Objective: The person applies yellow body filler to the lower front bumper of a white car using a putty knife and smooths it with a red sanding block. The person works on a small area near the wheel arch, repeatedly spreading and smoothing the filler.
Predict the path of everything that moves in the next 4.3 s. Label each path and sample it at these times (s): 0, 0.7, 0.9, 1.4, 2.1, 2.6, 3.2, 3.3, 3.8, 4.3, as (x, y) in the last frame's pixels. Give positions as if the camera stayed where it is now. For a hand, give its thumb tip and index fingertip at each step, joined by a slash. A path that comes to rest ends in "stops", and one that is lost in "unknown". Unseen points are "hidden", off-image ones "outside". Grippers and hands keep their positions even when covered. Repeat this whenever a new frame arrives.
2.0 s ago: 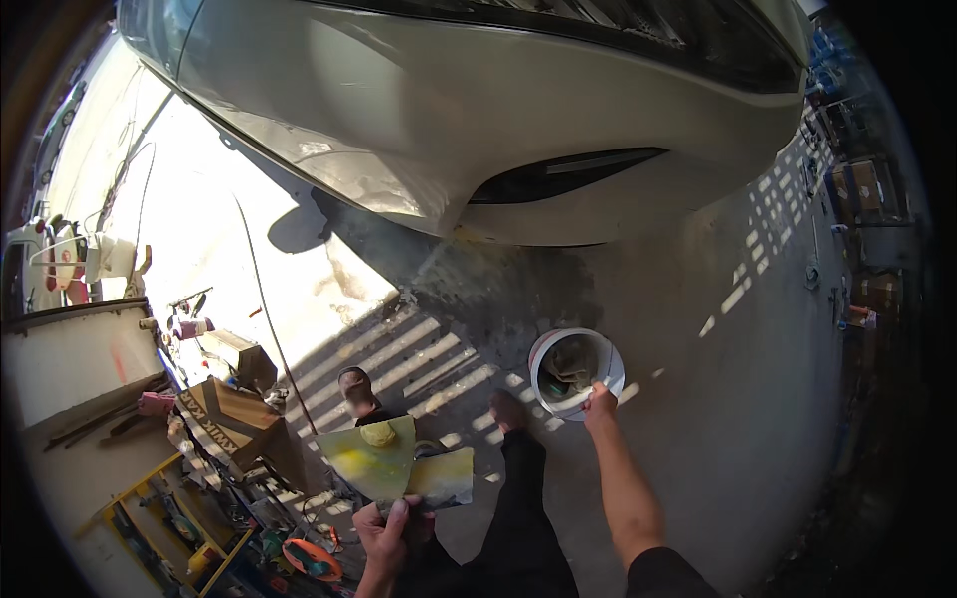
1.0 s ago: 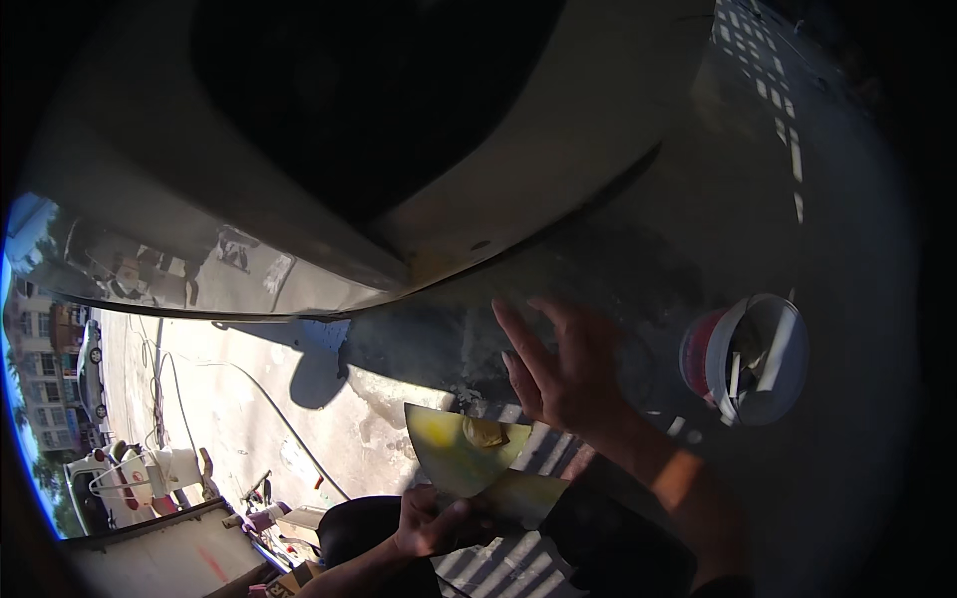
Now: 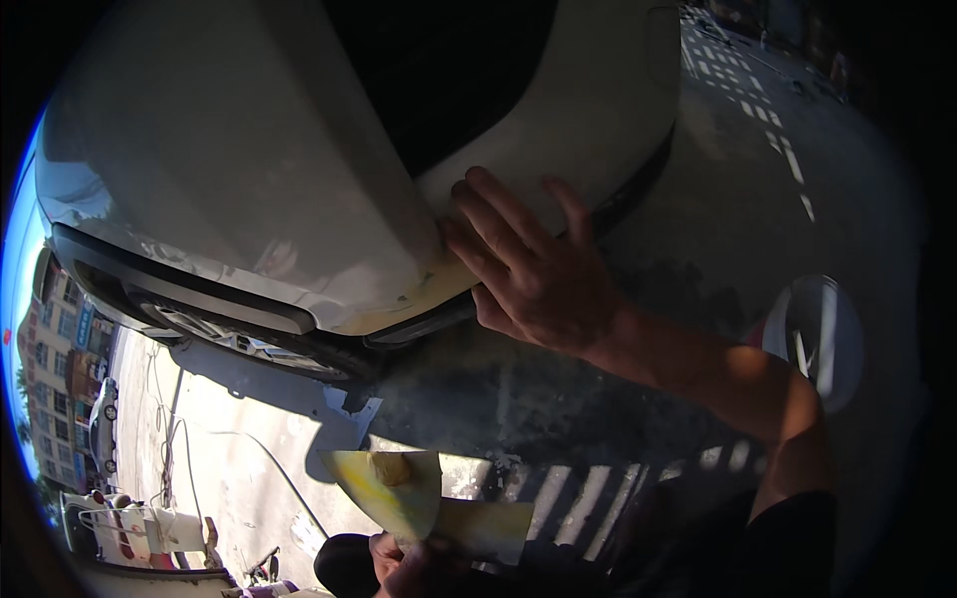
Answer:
pair of putty knives with yellow filler: (407, 501) (406, 484) (410, 486) (414, 492) (392, 485) (376, 460) (433, 459) (445, 463) (454, 466) (453, 469)
red plastic spreader: hidden hidden hidden hidden hidden hidden (544, 389) (534, 378) (495, 426) (491, 431)
left hand: (409, 545)/(438, 549) (410, 528)/(437, 531) (418, 536)/(439, 537) (417, 542)/(447, 548) (394, 534)/(423, 529) (393, 500)/(420, 490) (436, 501)/(468, 508) (432, 504)/(470, 525) (441, 508)/(473, 538) (443, 510)/(470, 542)
right hand: (480, 287)/(464, 237) (515, 310)/(491, 235) (493, 342)/(456, 278) (523, 303)/(489, 218) (457, 391)/(435, 348) (472, 524)/(465, 493) (548, 386)/(539, 370) (542, 380)/(528, 356) (521, 435)/(487, 441) (518, 460)/(489, 452)

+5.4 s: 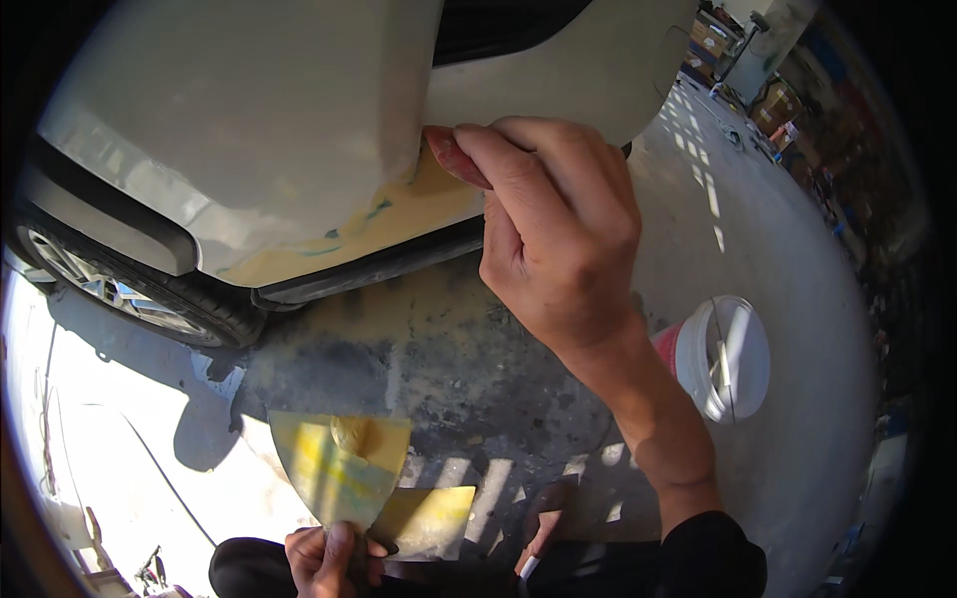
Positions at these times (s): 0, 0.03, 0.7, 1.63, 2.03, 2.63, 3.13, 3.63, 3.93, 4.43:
red plastic spreader: (459, 157) (457, 157) (462, 229) (444, 224) (463, 161) (440, 156) (443, 184) (487, 137) (469, 143) (457, 148)
left hand: (337, 523)/(374, 559) (337, 524)/(373, 560) (341, 528)/(378, 552) (347, 526)/(383, 550) (349, 526)/(384, 549) (350, 522)/(382, 547) (355, 525)/(386, 548) (357, 532)/(389, 554) (355, 533)/(389, 557) (353, 539)/(383, 565)
right hand: (485, 169)/(475, 150) (486, 171)/(473, 150) (501, 237)/(479, 199) (481, 246)/(464, 209) (502, 175)/(486, 150) (461, 168)/(468, 172) (464, 200)/(469, 200) (531, 154)/(508, 127) (513, 158)/(485, 136) (509, 157)/(475, 131)

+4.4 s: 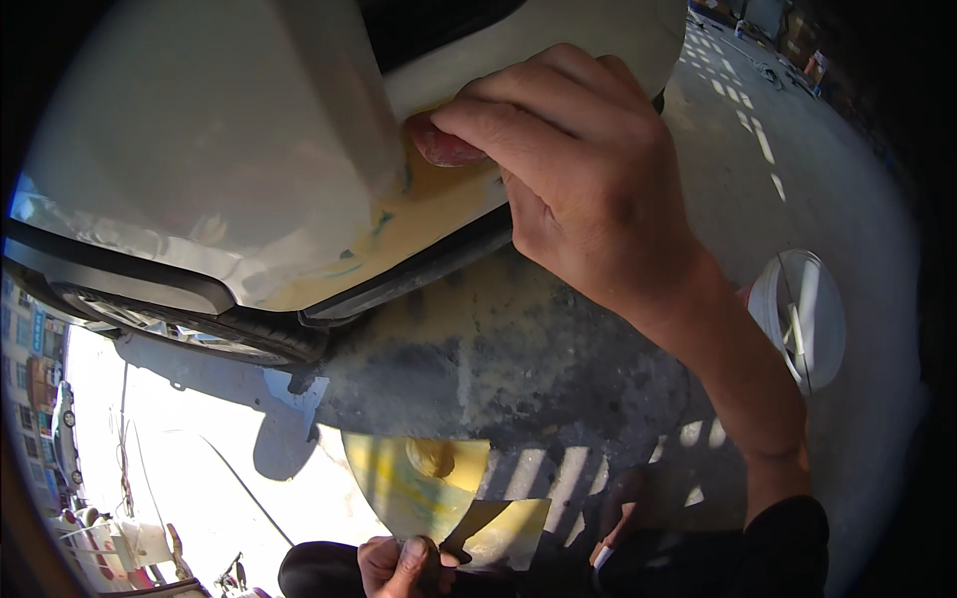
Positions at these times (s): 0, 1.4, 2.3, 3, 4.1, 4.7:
pair of putty knives with yellow filler: (428, 492) (403, 502) (393, 504) (385, 506) (380, 506) (374, 509)
red plastic spreader: (446, 142) (568, 158) (499, 220) (518, 202) (449, 219) (547, 193)
left hand: (412, 540)/(444, 564) (395, 545)/(426, 567) (384, 542)/(416, 567) (371, 547)/(409, 564) (371, 544)/(407, 566) (368, 548)/(403, 570)
right hand: (509, 137)/(457, 120) (573, 170)/(568, 138) (522, 227)/(511, 191) (505, 212)/(513, 171) (469, 237)/(459, 193) (544, 204)/(551, 160)

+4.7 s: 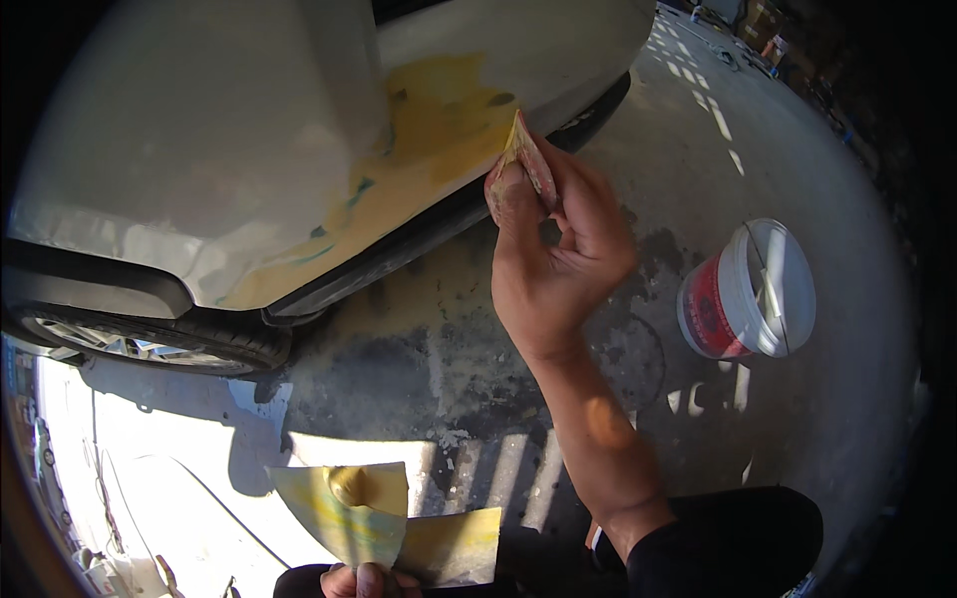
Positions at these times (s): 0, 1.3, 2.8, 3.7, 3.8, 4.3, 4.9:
pair of putty knives with yellow filler: (365, 517) (365, 526) (273, 520) (306, 493) (321, 468) (283, 449) (299, 446)
red plastic spreader: (528, 161) (472, 183) (477, 276) (529, 164) (544, 163) (465, 200) (391, 209)
left hand: (366, 561)/(406, 578) (372, 570)/(404, 592) (289, 579)/(349, 584) (294, 569)/(363, 593) (306, 544)/(364, 567) (280, 497)/(315, 516) (299, 489)/(318, 517)
right hand: (523, 173)/(533, 126) (466, 188)/(458, 143) (483, 301)/(472, 264) (525, 173)/(535, 140) (530, 171)/(537, 138) (456, 208)/(469, 159) (378, 216)/(385, 151)

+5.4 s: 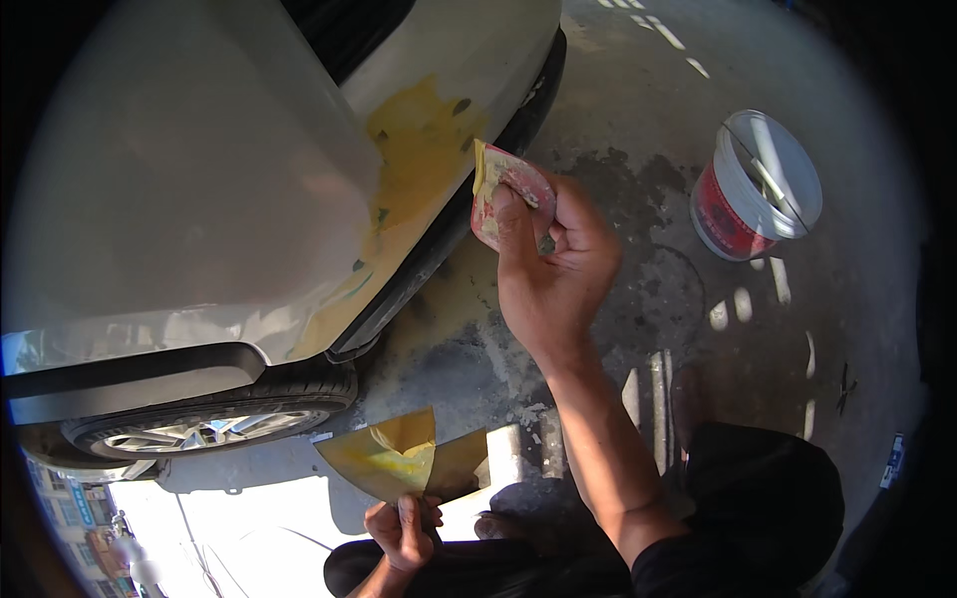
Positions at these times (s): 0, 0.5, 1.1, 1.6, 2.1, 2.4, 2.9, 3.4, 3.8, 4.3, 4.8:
red plastic spreader: (510, 194) (477, 154) (422, 198) (525, 182) (492, 186) (450, 227) (419, 278) (488, 196) (422, 252) (440, 230) (477, 205)
right hand: (502, 194)/(501, 170) (486, 155)/(474, 137) (423, 158)/(409, 147) (524, 175)/(514, 150) (490, 186)/(485, 152) (442, 233)/(438, 197) (423, 277)/(424, 248) (494, 188)/(488, 166) (414, 254)/(412, 217) (438, 215)/(434, 212) (480, 184)/(465, 174)

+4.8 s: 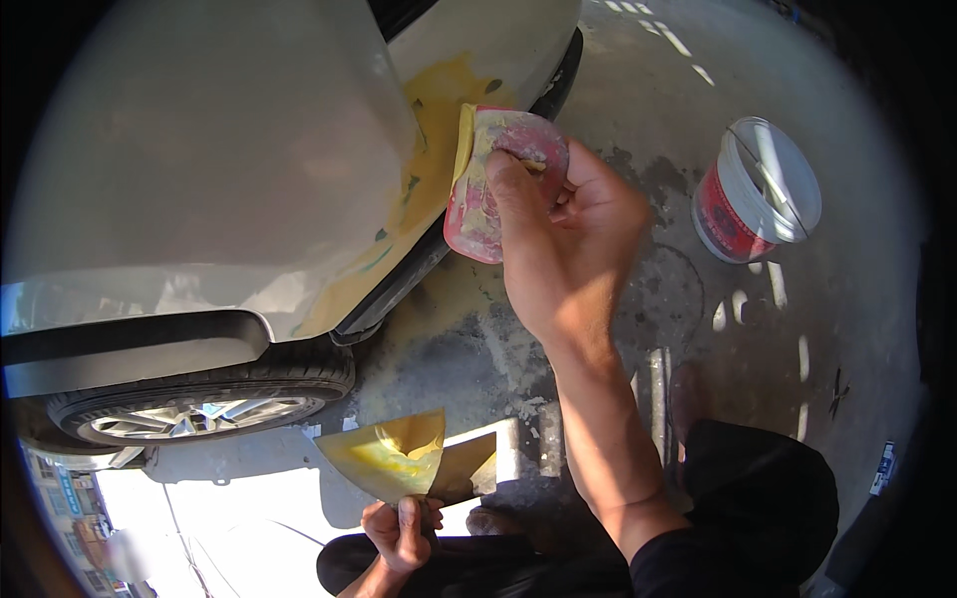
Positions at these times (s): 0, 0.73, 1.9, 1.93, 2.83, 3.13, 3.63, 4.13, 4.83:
pair of putty knives with yellow filler: (399, 457) (403, 461) (392, 473) (391, 473) (390, 474) (390, 473) (386, 462) (402, 431) (375, 445)
red plastic spreader: (504, 181) (520, 209) (401, 244) (394, 248) (472, 212) (432, 236) (469, 277) (432, 408) (471, 337)
left hand: (409, 498)/(434, 512) (410, 501)/(437, 519) (405, 511)/(427, 531) (405, 510)/(427, 531) (404, 514)/(425, 533) (402, 510)/(426, 530) (392, 504)/(429, 514) (404, 484)/(442, 497) (375, 497)/(420, 512)
right hand: (508, 160)/(493, 149) (526, 199)/(521, 183) (386, 258)/(394, 221) (378, 260)/(385, 223) (479, 202)/(475, 188) (431, 234)/(434, 194) (471, 281)/(467, 251) (462, 420)/(420, 425) (488, 346)/(468, 322)

